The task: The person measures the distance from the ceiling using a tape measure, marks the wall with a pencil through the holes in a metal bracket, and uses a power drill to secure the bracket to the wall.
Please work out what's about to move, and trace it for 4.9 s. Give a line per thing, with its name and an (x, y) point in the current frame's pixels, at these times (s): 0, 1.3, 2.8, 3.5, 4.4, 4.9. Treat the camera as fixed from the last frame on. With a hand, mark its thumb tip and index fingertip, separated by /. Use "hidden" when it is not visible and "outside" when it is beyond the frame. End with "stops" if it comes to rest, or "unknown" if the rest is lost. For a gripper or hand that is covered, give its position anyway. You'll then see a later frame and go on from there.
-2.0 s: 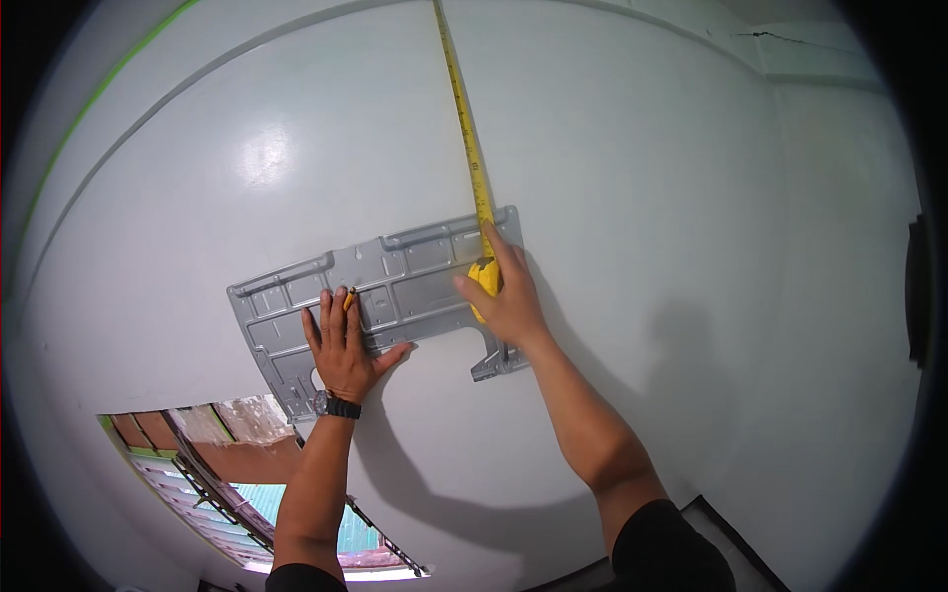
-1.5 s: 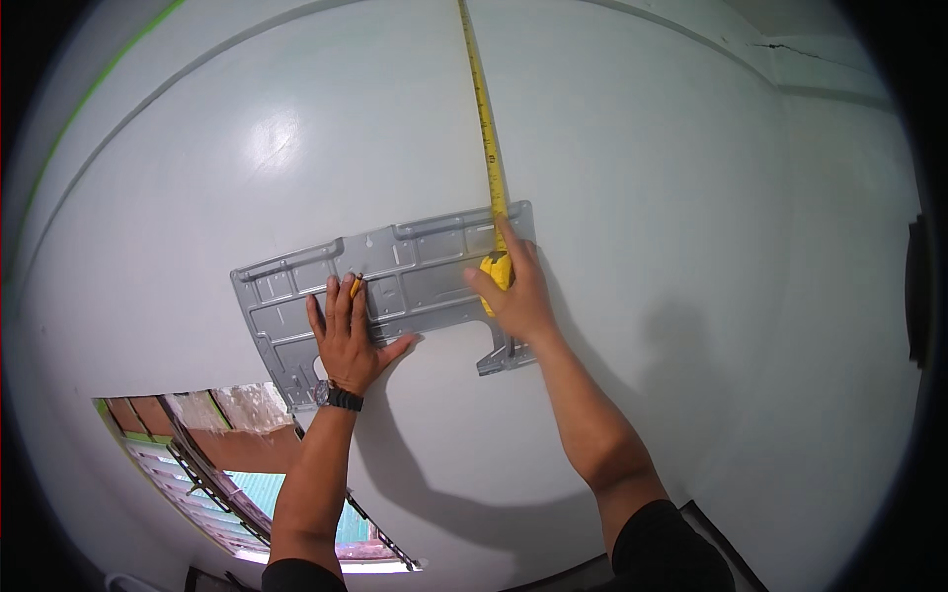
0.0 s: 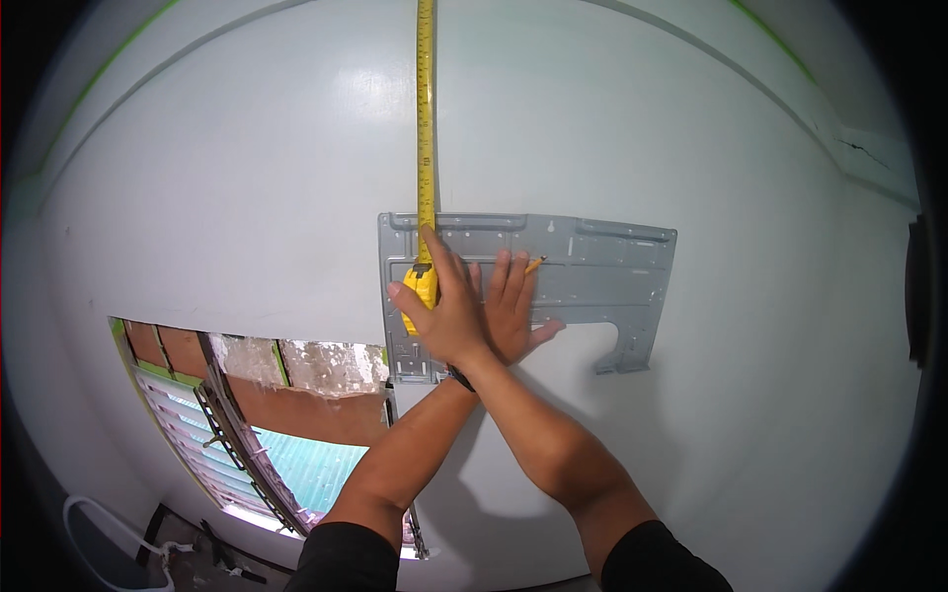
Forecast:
yellow tape measure: (421, 289) (412, 285) (641, 288) (641, 288) (608, 312) (403, 285)
short orange pencil: (533, 265) (534, 265) (508, 264) (509, 264) (522, 263) hidden
left hand: (559, 325)/(528, 265) (559, 324)/(529, 269) (542, 321)/(517, 263) stops
right hand: (390, 290)/(431, 229) (383, 286)/(425, 227) (624, 284)/(648, 240) (623, 283)/(648, 239) (575, 312)/(607, 251) (374, 292)/(415, 225)

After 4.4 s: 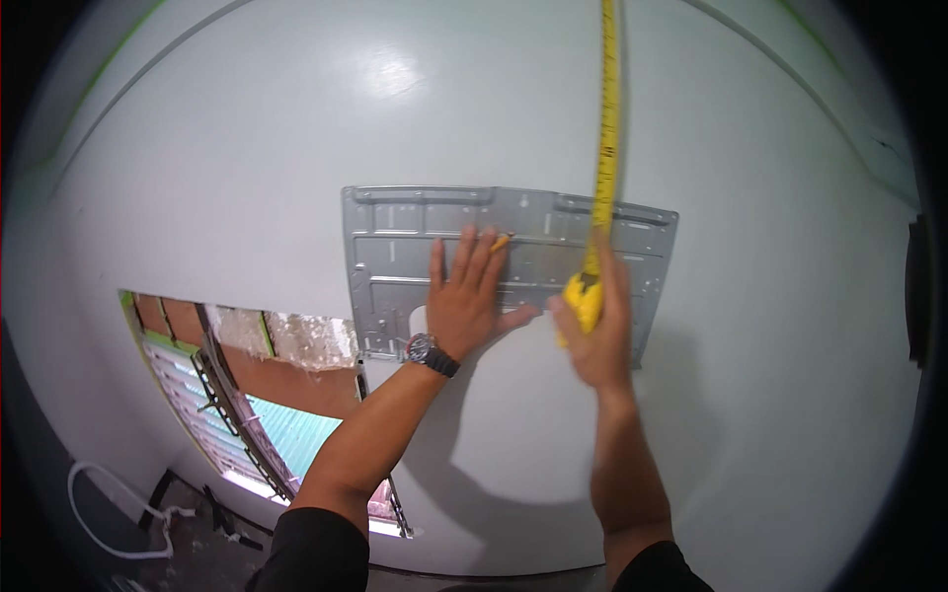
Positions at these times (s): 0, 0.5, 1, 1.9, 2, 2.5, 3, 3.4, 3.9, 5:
yellow tape measure: (582, 302) (364, 262) (366, 259) (359, 257) (361, 258) (344, 259) (346, 259) (345, 254) (350, 253) (359, 251)
right hand: (544, 299)/(587, 233) (335, 268)/(380, 200) (336, 265)/(381, 201) (329, 262)/(380, 200) (330, 262)/(382, 200) (321, 262)/(373, 201) (321, 264)/(373, 202) (320, 257)/(373, 197) (322, 255)/(373, 193) (330, 253)/(384, 194)

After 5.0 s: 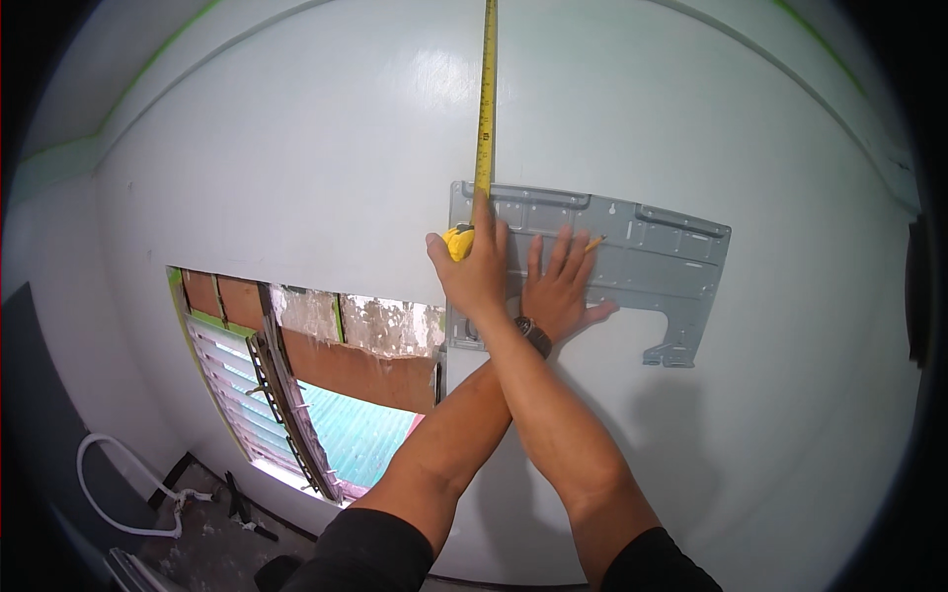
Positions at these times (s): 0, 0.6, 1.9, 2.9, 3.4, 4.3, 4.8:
yellow tape measure: (459, 241) (458, 240) (691, 278) (689, 273) (690, 274) (522, 280) (471, 259)
short orange pencil: (594, 244) (594, 242) (574, 240) (568, 239) (570, 241) (589, 240) (595, 244)
right hand: (431, 240)/(485, 191) (431, 241)/(486, 191) (670, 272)/(707, 235) (671, 267)/(707, 231) (672, 268)/(707, 232) (494, 287)/(537, 218) (443, 257)/(489, 204)

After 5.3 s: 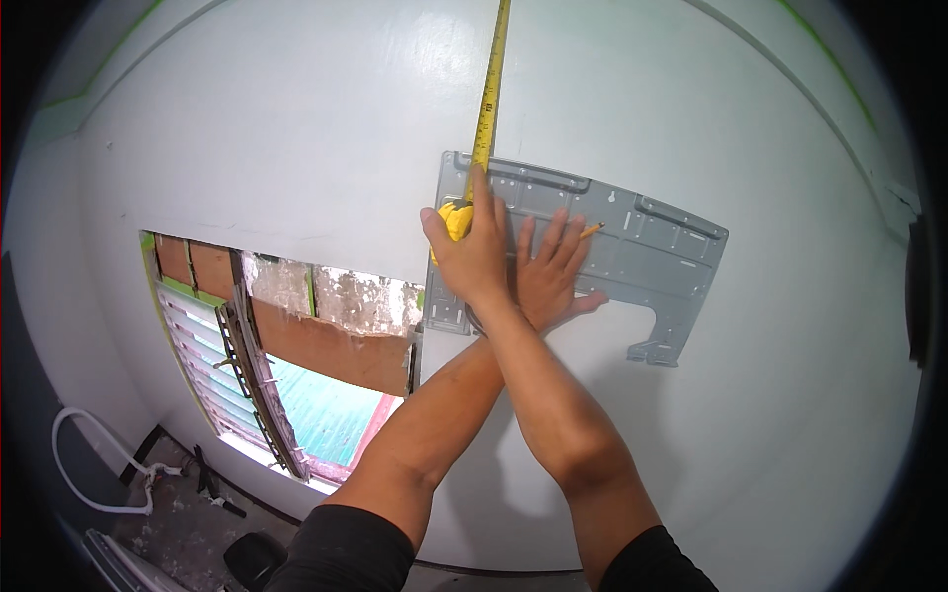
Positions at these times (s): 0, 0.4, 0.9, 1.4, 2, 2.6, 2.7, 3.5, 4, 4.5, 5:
yellow tape measure: (456, 221) (451, 219) (526, 281) (684, 572) (642, 415) (638, 395) (643, 395) (653, 391) (640, 402) (654, 545) outside
gray metal mounting bracket: (591, 244) (586, 245) (564, 236) (582, 247) (588, 244) (575, 241) (576, 247) (582, 244) (582, 240) stops
short orange pencil: (591, 229) (587, 230) (585, 221) (578, 225) (572, 228) (553, 228) (555, 231) (570, 225) stops
left hand: (605, 294)/(585, 234) (603, 293)/(582, 233) (584, 280)/(577, 226) (591, 299)/(574, 226) (588, 297)/(575, 230) (574, 298)/(565, 230) (578, 300)/(571, 228) (589, 297)/(573, 225) unknown
right hand: (427, 217)/(484, 168) (424, 216)/(481, 167) (514, 270)/(521, 227) (691, 574)/(685, 552) (641, 403)/(648, 389) (635, 387)/(648, 367) (640, 386)/(649, 366) (651, 379)/(662, 357) (629, 394)/(647, 373) outside outside

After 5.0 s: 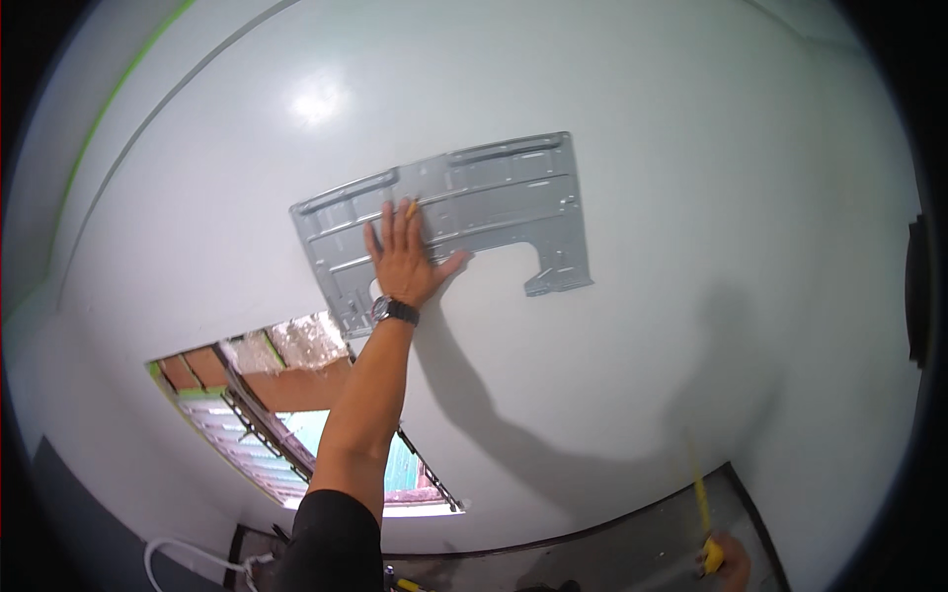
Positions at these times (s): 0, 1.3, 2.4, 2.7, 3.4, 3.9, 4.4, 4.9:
yellow tape measure: (713, 556) (573, 305) (571, 309) (569, 310) (552, 221) (535, 210) (527, 211) (526, 211)
right hand: (715, 532)/(705, 537) (562, 313)/(579, 266) (557, 320)/(574, 270) (554, 321)/(572, 271) (536, 223)/(551, 173) (516, 212)/(536, 160) (506, 213)/(537, 162) (505, 212)/(536, 163)

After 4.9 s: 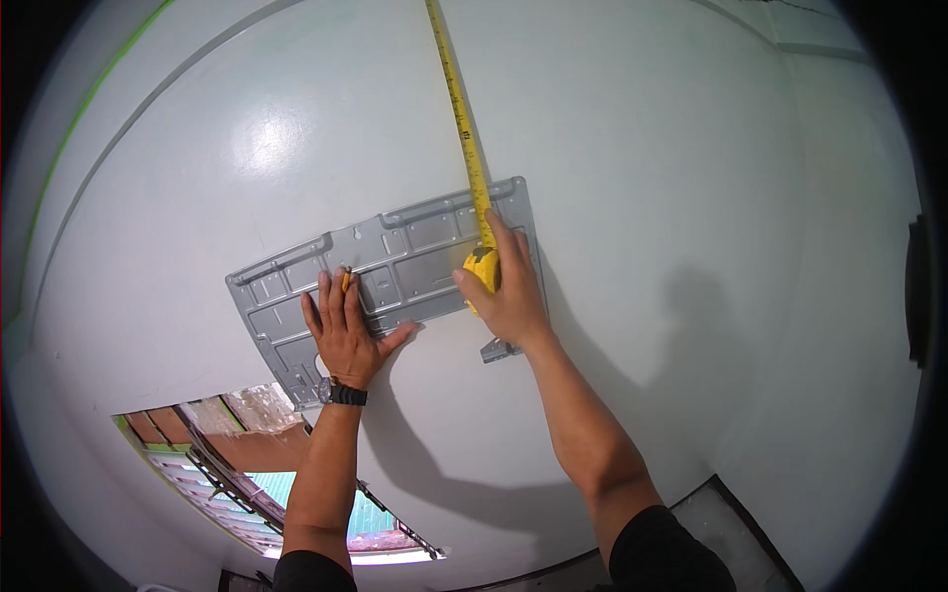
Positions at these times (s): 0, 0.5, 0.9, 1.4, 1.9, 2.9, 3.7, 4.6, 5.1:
yellow tape measure: (481, 271) (480, 269) (477, 270) (314, 362) (272, 342) (335, 355) (476, 268) (550, 381) (549, 374)
short orange pencil: (347, 280) (347, 280) (345, 280) (358, 274) (383, 268) (364, 272) (344, 282) (344, 278) (339, 275)
right hand: (458, 275)/(493, 214) (457, 274)/(493, 212) (456, 276)/(492, 215) (303, 361)/(324, 288) (250, 349)/(272, 286) (319, 363)/(338, 280) (456, 271)/(494, 210) (538, 382)/(563, 336) (547, 373)/(563, 327)

